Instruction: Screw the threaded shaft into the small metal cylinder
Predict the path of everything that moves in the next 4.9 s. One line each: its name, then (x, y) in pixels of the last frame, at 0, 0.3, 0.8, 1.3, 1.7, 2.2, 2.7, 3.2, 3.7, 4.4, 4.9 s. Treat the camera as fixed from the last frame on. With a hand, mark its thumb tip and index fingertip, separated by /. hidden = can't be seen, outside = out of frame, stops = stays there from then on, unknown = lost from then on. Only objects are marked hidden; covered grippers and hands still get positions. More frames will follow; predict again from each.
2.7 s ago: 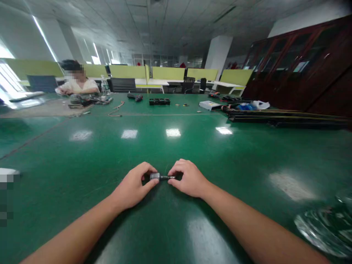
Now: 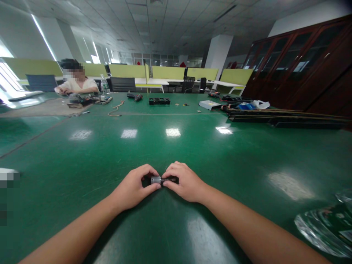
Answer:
small grey metal cylinder: (156, 180) (156, 179) (156, 178) (156, 178) (156, 176) (155, 175) (152, 173) (153, 175) (155, 179) stops
black threaded shaft: (169, 180) (169, 179) (169, 179) (170, 178) (169, 177) (170, 175) (170, 172) (169, 175) (168, 179) stops
left hand: (159, 184)/(159, 179) (160, 183)/(159, 179) (160, 182)/(159, 178) (160, 182)/(159, 177) (159, 181)/(158, 178) (157, 178)/(158, 175) (156, 175)/(156, 173) (156, 178)/(156, 174) (158, 184)/(159, 178) stops
right hand: (164, 184)/(162, 181) (164, 183)/(163, 181) (166, 183)/(165, 181) (168, 183)/(166, 180) (169, 180)/(167, 178) (172, 178)/(170, 175) (177, 172)/(174, 170) (175, 175)/(170, 172) (167, 183)/(161, 174) (165, 184)/(163, 182) (166, 185)/(165, 182)

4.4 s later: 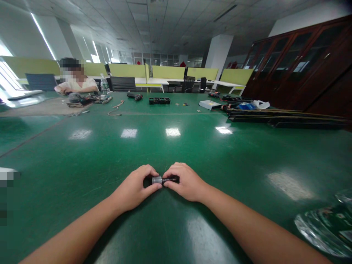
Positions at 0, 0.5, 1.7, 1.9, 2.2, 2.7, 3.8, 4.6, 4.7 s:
small grey metal cylinder: (157, 180) (157, 179) (155, 174) (153, 174) (152, 173) (156, 178) stops
left hand: (160, 184)/(158, 179) (160, 183)/(158, 179) (157, 178)/(157, 174) (156, 177)/(156, 174) (156, 176)/(156, 173) (159, 181)/(159, 179) stops
right hand: (165, 184)/(163, 182) (166, 185)/(165, 182) (171, 178)/(169, 176) (173, 176)/(171, 175) (177, 173)/(175, 172) (171, 183)/(164, 177) (165, 184)/(162, 182) (168, 185)/(166, 183) (168, 185)/(166, 183)

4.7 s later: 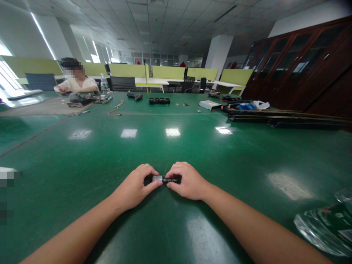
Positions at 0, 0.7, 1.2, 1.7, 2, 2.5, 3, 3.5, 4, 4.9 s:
black threaded shaft: (171, 180) (170, 175) (171, 172) (170, 178) (169, 179) (170, 179) (170, 179) (170, 180) (170, 179) (171, 173)
right hand: (169, 185)/(167, 182) (172, 178)/(170, 176) (177, 173)/(173, 172) (168, 181)/(164, 174) (166, 180)/(165, 179) (166, 183)/(162, 180) (167, 184)/(164, 181) (167, 185)/(165, 181) (168, 184)/(168, 181) (176, 173)/(175, 173)

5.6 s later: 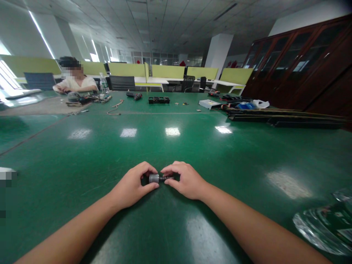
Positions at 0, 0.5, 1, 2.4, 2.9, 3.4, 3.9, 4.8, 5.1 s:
left hand: (157, 184)/(157, 177) (157, 184)/(158, 179) (158, 185)/(158, 180) (156, 178)/(156, 177) (156, 174)/(155, 174) (155, 176)/(155, 176) (159, 184)/(158, 178) stops
right hand: (166, 182)/(160, 175) (164, 186)/(163, 179) (165, 185)/(162, 182) (170, 179)/(168, 178) (175, 173)/(174, 172) (171, 176)/(169, 174) (167, 184)/(163, 180) (163, 182)/(159, 180) (163, 184)/(160, 181)

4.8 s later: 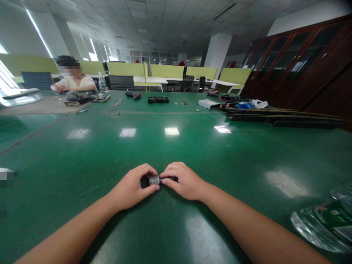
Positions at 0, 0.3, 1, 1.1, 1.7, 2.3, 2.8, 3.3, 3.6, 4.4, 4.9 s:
left hand: (158, 185)/(158, 179) (157, 185)/(158, 179) (157, 185)/(158, 178) (157, 185)/(158, 179) (158, 184)/(158, 179) (155, 180)/(155, 176) (155, 177)/(154, 175) (157, 186)/(157, 178) stops
right hand: (162, 182)/(159, 180) (162, 184)/(160, 180) (164, 185)/(162, 181) (164, 186)/(163, 181) (166, 184)/(165, 181) (169, 179)/(169, 177) (172, 175)/(170, 173) (166, 181)/(161, 174) (165, 184)/(162, 179) stops

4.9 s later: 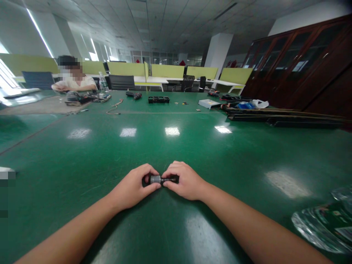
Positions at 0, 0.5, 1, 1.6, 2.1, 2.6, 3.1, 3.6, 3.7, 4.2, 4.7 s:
left hand: (159, 184)/(159, 179) (159, 184)/(158, 180) (159, 184)/(158, 179) (157, 180)/(156, 177) (156, 178)/(155, 176) (157, 181)/(156, 175) (158, 186)/(157, 178) stops
right hand: (165, 184)/(163, 181) (167, 184)/(165, 182) (168, 184)/(168, 181) (170, 179)/(170, 177) (173, 175)/(172, 174) (168, 180)/(163, 173) (166, 184)/(164, 179) stops

